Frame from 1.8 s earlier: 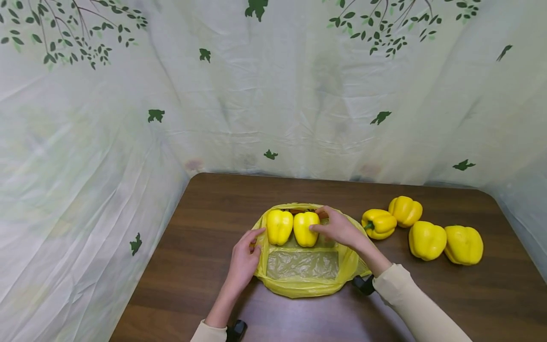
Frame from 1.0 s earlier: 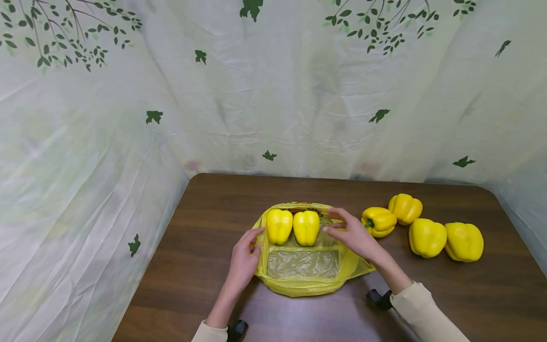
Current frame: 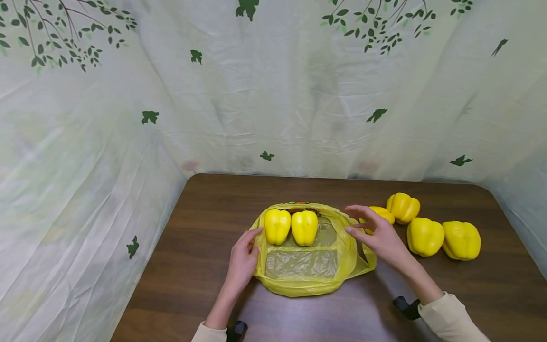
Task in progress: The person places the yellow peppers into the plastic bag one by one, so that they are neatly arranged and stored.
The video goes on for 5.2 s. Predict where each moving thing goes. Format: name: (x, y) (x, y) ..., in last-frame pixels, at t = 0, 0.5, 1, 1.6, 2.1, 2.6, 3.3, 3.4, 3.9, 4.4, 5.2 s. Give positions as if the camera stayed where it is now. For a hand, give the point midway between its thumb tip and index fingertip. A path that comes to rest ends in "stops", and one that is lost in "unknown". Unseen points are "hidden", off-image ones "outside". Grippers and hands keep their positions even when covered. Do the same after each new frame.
yellow bell pepper: (379, 218) (379, 218) (379, 218) (377, 220) (376, 221) (375, 222) (373, 224) (374, 224) (374, 225) (377, 224) (366, 215)
right hand: (339, 219) (355, 213) (362, 214) (366, 214) (365, 215) (362, 217) (361, 219) (361, 220) (361, 221) (367, 219) (360, 211)

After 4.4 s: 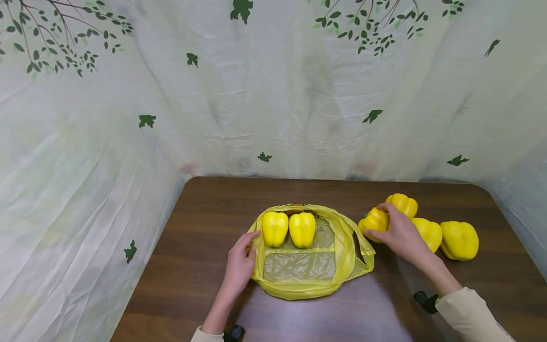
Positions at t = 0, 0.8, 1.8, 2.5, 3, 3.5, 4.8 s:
yellow bell pepper: (374, 224) (362, 216) (347, 225) (332, 230) stops
right hand: (364, 220) (357, 212) (342, 217) (328, 221) (326, 221) (323, 222) (321, 228)

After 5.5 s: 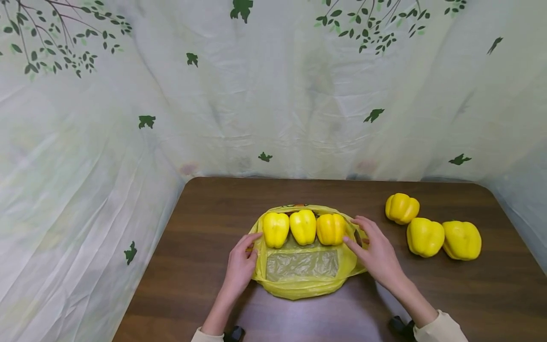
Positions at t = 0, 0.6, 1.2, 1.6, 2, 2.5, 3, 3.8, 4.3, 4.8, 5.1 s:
right hand: (340, 230) (354, 232) (368, 234) (379, 235) (388, 234) (406, 234) (422, 228) (435, 228) (423, 227) (417, 226) (417, 228)

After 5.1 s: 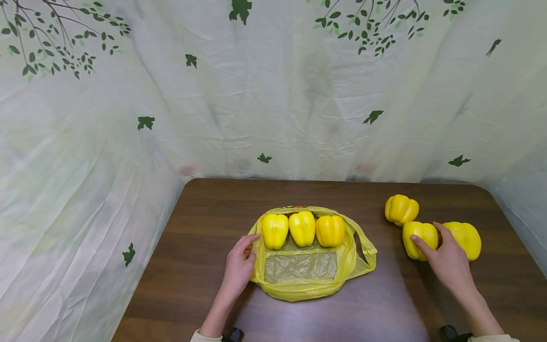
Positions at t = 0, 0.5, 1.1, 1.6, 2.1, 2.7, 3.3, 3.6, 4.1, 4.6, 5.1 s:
yellow bell pepper: (421, 240) (415, 239) (412, 239) (409, 243) (409, 245) (408, 242) (394, 236) (387, 235) (371, 235) (359, 237) (345, 238)
right hand: (416, 230) (412, 230) (411, 229) (405, 234) (406, 236) (406, 234) (396, 232) (388, 232) (370, 231) (357, 233) (342, 233)

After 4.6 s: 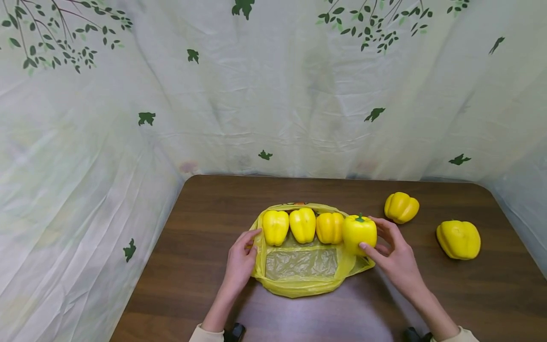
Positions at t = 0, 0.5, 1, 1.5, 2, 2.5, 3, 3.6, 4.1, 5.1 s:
yellow bell pepper: (360, 235) (345, 236) (334, 239) (322, 239) (312, 241) (303, 247) (297, 256) (288, 259) (281, 260) (273, 259)
right hand: (358, 230) (343, 231) (331, 233) (320, 234) (308, 237) (300, 244) (292, 252) (283, 256) (277, 254) (270, 250)

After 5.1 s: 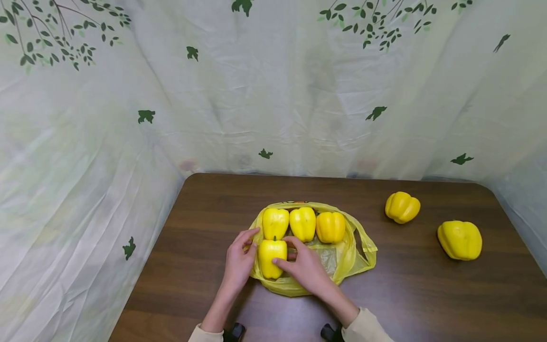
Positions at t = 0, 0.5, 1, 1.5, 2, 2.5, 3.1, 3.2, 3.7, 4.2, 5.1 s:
right hand: (269, 249) (266, 247) (267, 246) (275, 247) (291, 243) (311, 241) (333, 242) (337, 243) (362, 244) (390, 243) (446, 237)

